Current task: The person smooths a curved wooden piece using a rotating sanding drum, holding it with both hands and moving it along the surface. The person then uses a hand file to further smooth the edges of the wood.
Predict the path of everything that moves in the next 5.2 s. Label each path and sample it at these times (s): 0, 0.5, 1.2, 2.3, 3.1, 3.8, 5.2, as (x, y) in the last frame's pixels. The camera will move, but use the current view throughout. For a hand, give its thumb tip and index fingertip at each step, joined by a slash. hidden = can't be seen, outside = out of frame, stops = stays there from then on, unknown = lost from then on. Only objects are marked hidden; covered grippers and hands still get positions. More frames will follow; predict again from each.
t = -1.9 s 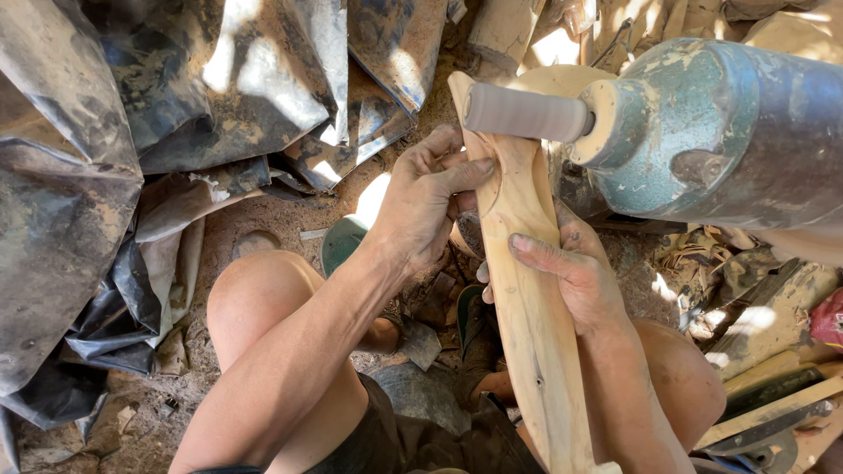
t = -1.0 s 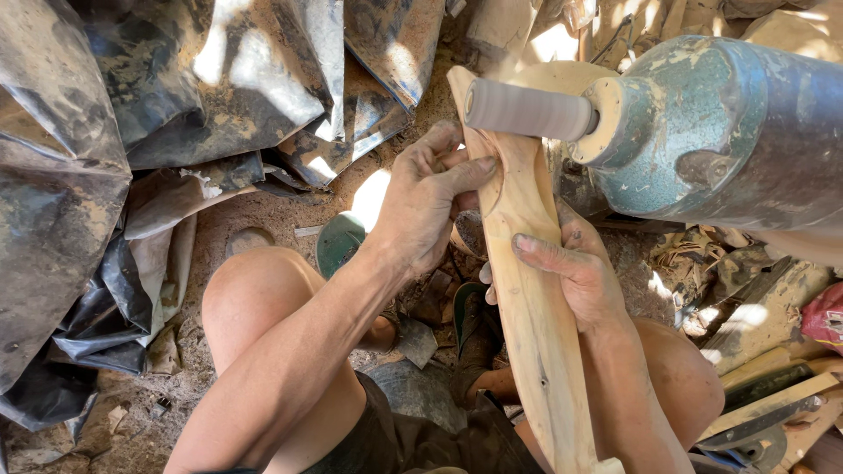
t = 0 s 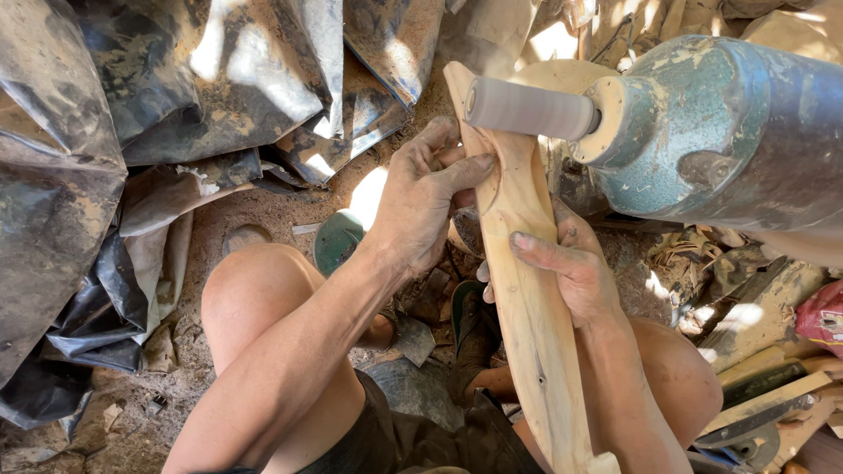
curved, blade-shaped pale wooden piece: (528, 279) (531, 278) (531, 283) (528, 285) (482, 272) (546, 277) (638, 275)
left hand: (487, 160)/(488, 128) (487, 160)/(487, 128) (493, 171)/(494, 140) (482, 167)/(486, 141) (442, 173)/(456, 164) (498, 152)/(508, 140) (581, 126)/(588, 109)
right hand: (518, 239)/(504, 206) (520, 239)/(503, 212) (524, 247)/(507, 222) (520, 250)/(504, 213) (468, 266)/(459, 234) (529, 250)/(521, 204) (631, 246)/(604, 185)

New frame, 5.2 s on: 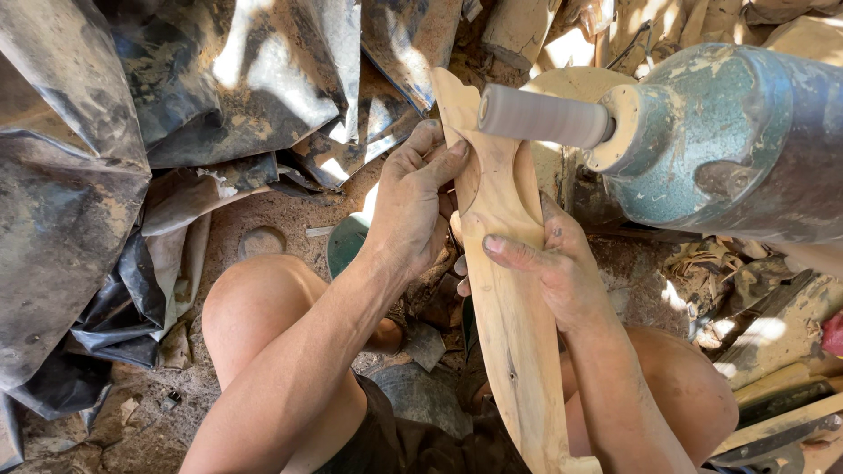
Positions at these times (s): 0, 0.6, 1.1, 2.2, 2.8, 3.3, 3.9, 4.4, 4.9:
curved, blade-shaped pale wooden piece: (508, 271) (540, 256) (549, 236) (439, 194) (361, 189) (350, 192) (325, 183) (312, 179) (299, 176)
left hand: (458, 141)/(469, 126) (493, 139)/(502, 124) (499, 111)/(520, 112) (388, 94)/(407, 85) (326, 107)/(337, 105) (317, 119)/(325, 118) (296, 117)/(303, 120) (283, 115)/(290, 116) (273, 111)/(281, 110)
right hand: (490, 245)/(488, 192) (524, 228)/(512, 182) (536, 203)/(522, 163) (419, 176)/(414, 159) (346, 174)/(345, 162) (335, 176)/(335, 168) (309, 170)/(310, 163) (291, 164)/(295, 151) (280, 164)/(283, 154)

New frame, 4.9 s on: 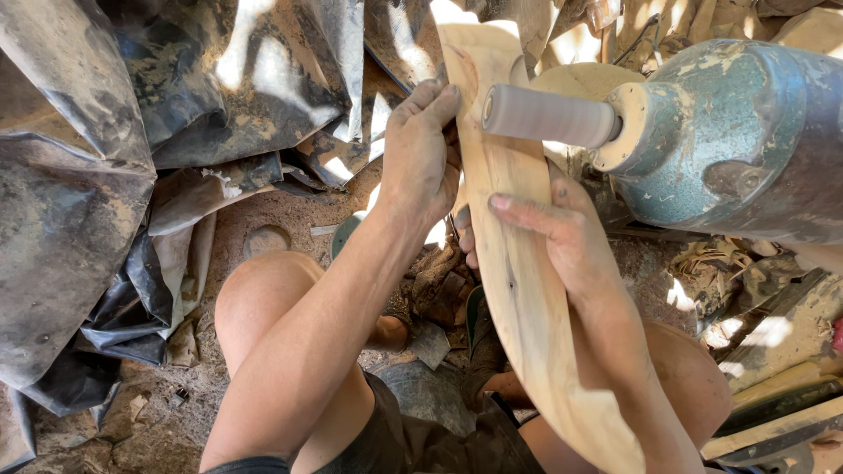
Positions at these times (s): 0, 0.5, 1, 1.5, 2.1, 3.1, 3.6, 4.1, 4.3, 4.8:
curved, blade-shaped pale wooden piece: (511, 225) (494, 222) (490, 226) (490, 237) (513, 225) (569, 245) (591, 236) (620, 284) (623, 290) (643, 234)
left hand: (449, 86)/(467, 83) (434, 86)/(451, 85) (437, 88)/(456, 91) (443, 103)/(461, 101) (454, 81)/(476, 84) (502, 80)/(527, 75) (514, 70)/(542, 73) (554, 104)/(577, 109) (550, 117)/(571, 121) (560, 52)/(574, 65)
right hand: (497, 204)/(480, 179) (473, 195)/(462, 170) (467, 197)/(457, 179) (474, 218)/(463, 191) (499, 201)/(480, 185) (562, 226)/(534, 204) (582, 218)/(551, 189) (610, 280)/(581, 241) (611, 291)/(582, 252) (642, 217)/(598, 192)

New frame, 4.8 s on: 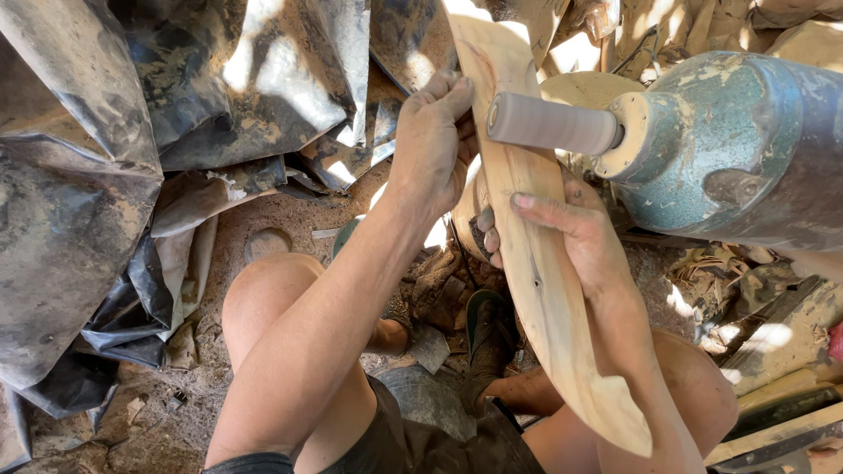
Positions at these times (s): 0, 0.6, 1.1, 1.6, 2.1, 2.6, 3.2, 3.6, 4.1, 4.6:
curved, blade-shaped pale wooden piece: (531, 217) (548, 229) (539, 275) (565, 230) (497, 264) (482, 287) (497, 271) (491, 268) (485, 274) (476, 263)
left hand: (467, 78)/(477, 88) (482, 87)/(492, 95) (479, 138)/(488, 150) (497, 81)/(515, 95) (453, 138)/(463, 145) (444, 160)/(464, 156) (452, 142)/(473, 136) (449, 147)/(467, 142) (442, 152)/(464, 149) (435, 144)/(454, 146)
right hand: (520, 202)/(500, 185) (544, 209)/(520, 191) (533, 270)/(515, 238) (553, 216)/(530, 195) (486, 261)/(476, 227) (471, 281)/(466, 234) (485, 250)/(475, 226) (476, 251)/(472, 220) (473, 252)/(459, 219) (468, 244)/(458, 220)

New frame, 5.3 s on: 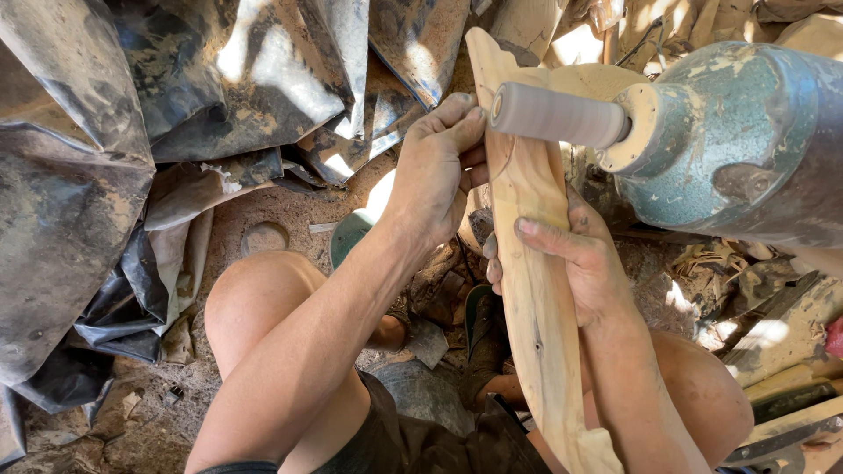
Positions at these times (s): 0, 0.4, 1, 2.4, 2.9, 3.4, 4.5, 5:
curved, blade-shaped pale wooden piece: (535, 253) (547, 290) (533, 258) (498, 279) (502, 271) (553, 287) (555, 271) (545, 221)
left hand: (477, 113)/(498, 112) (488, 147)/(513, 145) (467, 121)/(489, 117) (446, 149)/(465, 142) (449, 140)/(469, 135) (497, 145)/(518, 143) (500, 132)/(527, 132) (487, 80)/(505, 81)
right hand: (523, 228)/(505, 199) (532, 270)/(520, 222) (512, 237)/(500, 197) (479, 254)/(476, 215) (483, 251)/(478, 213) (537, 265)/(530, 219) (549, 246)/(534, 212) (535, 190)/(514, 169)

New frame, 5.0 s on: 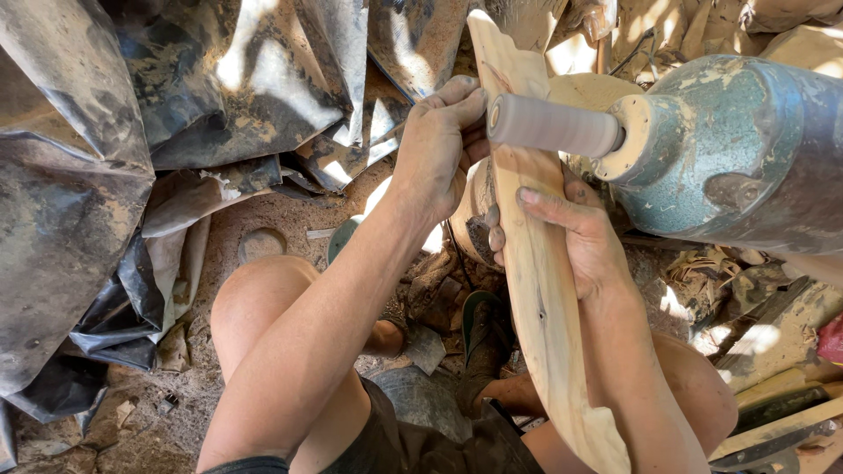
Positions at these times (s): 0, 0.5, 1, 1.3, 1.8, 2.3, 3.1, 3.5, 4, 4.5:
curved, blade-shaped pale wooden piece: (533, 226) (514, 227) (485, 299) (476, 271) (484, 222) (490, 206) (497, 189) (497, 188) (497, 187) (499, 199)
left hand: (476, 91)/(494, 92) (458, 96)/(475, 96) (432, 173)/(452, 167) (437, 158)/(453, 164) (458, 104)/(471, 105) (468, 89)/(477, 73) (468, 77)/(477, 63) (468, 77)/(480, 65) (468, 75)/(481, 64) (470, 90)/(475, 72)
right hand: (523, 197)/(504, 176) (508, 201)/(490, 172) (470, 285)/(463, 250) (479, 236)/(471, 222) (498, 191)/(467, 198) (480, 211)/(473, 175) (484, 198)/(476, 171) (486, 198)/(477, 171) (482, 195)/(477, 169) (480, 214)/(491, 180)

